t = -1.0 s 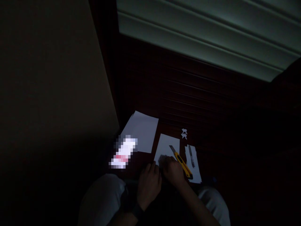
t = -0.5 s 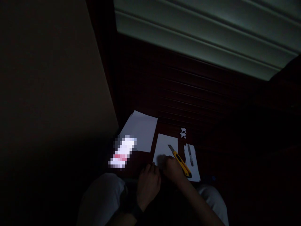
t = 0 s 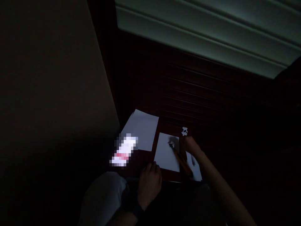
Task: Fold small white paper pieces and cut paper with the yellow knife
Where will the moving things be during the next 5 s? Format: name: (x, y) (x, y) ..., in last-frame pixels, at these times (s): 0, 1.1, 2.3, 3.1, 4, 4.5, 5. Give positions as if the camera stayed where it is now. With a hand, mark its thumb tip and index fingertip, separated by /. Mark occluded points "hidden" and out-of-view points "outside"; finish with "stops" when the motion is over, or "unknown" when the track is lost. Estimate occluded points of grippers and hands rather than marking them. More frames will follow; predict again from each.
white paper sheet: (166, 152) (166, 152) (166, 152) (166, 152) (168, 162) (175, 147) (169, 143)
left hand: (159, 173)/(161, 169) (159, 173)/(160, 167) (159, 174)/(161, 169) (168, 184)/(168, 168) (154, 190)/(165, 183) (153, 141)/(156, 140) (157, 125)/(156, 128)
right hand: (183, 144)/(181, 144) (174, 139)/(176, 132) (189, 141)/(185, 135) (183, 162)/(180, 157) (178, 164)/(173, 161) (187, 150)/(182, 146) (179, 140)/(175, 140)

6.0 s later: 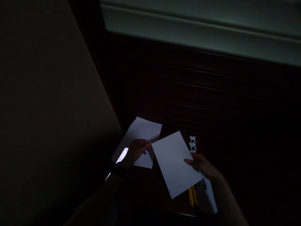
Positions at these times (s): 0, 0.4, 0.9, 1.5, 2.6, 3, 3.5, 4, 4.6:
white paper sheet: (176, 164) (176, 167) (170, 151) (170, 160) (173, 158) (175, 161) (175, 160) (177, 162) (177, 162)
left hand: (151, 142)/(152, 145) (156, 147)/(155, 152) (159, 148)/(157, 152) (159, 150)/(160, 147) (153, 141)/(153, 141) (153, 143)/(153, 147) (150, 138)/(153, 143) (153, 146)/(154, 147) (150, 141)/(151, 145)
right hand: (188, 160)/(185, 162) (187, 160)/(184, 163) (183, 155)/(179, 154) (182, 158)/(178, 158) (185, 157)/(182, 159) (186, 159)/(182, 158) (188, 158)/(184, 157) stops

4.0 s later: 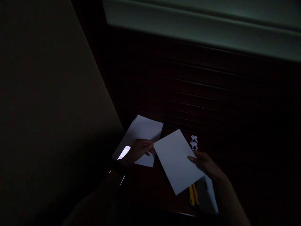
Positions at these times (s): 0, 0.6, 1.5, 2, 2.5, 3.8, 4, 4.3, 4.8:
white paper sheet: (179, 161) (178, 161) (178, 163) (179, 161) (181, 144) (179, 175) (178, 172) (180, 176) (188, 183)
left hand: (154, 145)/(156, 146) (151, 140)/(152, 144) (156, 148)/(156, 150) (150, 137)/(153, 143) (158, 147)/(161, 141) (156, 152)/(157, 156) (157, 152)/(157, 156) (157, 155)/(159, 158) (155, 154)/(160, 153)
right hand: (191, 157)/(187, 157) (191, 157)/(186, 158) (189, 160)/(184, 159) (193, 156)/(190, 160) (190, 152)/(187, 145) (186, 162)/(184, 167) (186, 162)/(184, 167) (186, 163)/(183, 164) (190, 166)/(186, 163)

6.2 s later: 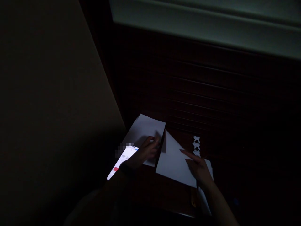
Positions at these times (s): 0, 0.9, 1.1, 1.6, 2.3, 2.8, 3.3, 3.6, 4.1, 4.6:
white paper sheet: (175, 162) (169, 175) (169, 175) (174, 169) (173, 168) (173, 169) (172, 172) (169, 178) (171, 183) (173, 181)
left hand: (158, 140)/(160, 141) (170, 156)/(172, 148) (171, 157)/(174, 149) (171, 157)/(171, 150) (170, 156)/(173, 152) (171, 156)/(172, 153) (170, 156)/(171, 153) (171, 153)/(172, 147) (176, 166)/(176, 155) (177, 167)/(179, 157)
right hand: (187, 160)/(182, 152) (175, 159)/(174, 151) (176, 158)/(175, 152) (181, 156)/(181, 152) (181, 156)/(180, 152) (188, 153)/(187, 152) (190, 152)/(187, 152) (183, 155)/(180, 156) (186, 155)/(182, 156) (190, 157)/(184, 156)

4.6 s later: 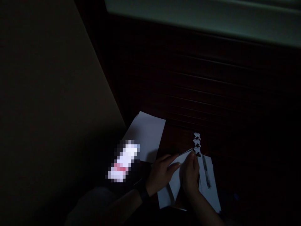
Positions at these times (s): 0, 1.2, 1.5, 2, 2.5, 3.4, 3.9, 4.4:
white paper sheet: (175, 179) (173, 177) (173, 178) (173, 175) (174, 178) (167, 167) (171, 176) (172, 178)
left hand: (179, 164)/(181, 154) (175, 158)/(178, 151) (176, 158)/(179, 151) (175, 157)/(179, 151) (176, 160)/(180, 153) (165, 148)/(167, 142) (172, 156)/(175, 150) (174, 158)/(177, 152)
right hand: (192, 155)/(185, 153) (188, 150)/(180, 150) (185, 149)/(179, 150) (186, 149)/(185, 150) (186, 148)/(185, 150) (175, 152)/(171, 154) (185, 148)/(181, 146) (184, 149)/(183, 149)

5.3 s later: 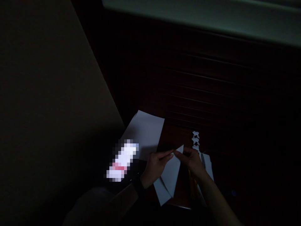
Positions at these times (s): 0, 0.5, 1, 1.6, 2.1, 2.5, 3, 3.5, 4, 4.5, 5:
white paper sheet: (169, 176) (170, 177) (170, 178) (168, 181) (164, 180) stops
left hand: (173, 155)/(174, 150) (174, 157)/(177, 151) (175, 157)/(177, 150) (176, 159)/(176, 151) (173, 156)/(176, 151) (174, 158)/(175, 150) (171, 154)/(172, 157) (171, 156)/(176, 151) stops
right hand: (177, 152)/(175, 154) (181, 149)/(182, 151) (180, 149)/(182, 152) (179, 150)/(181, 154) (177, 151)/(178, 153) (179, 149)/(178, 152) (179, 150)/(178, 153) (178, 151)/(178, 153) (179, 150)/(180, 151) stops

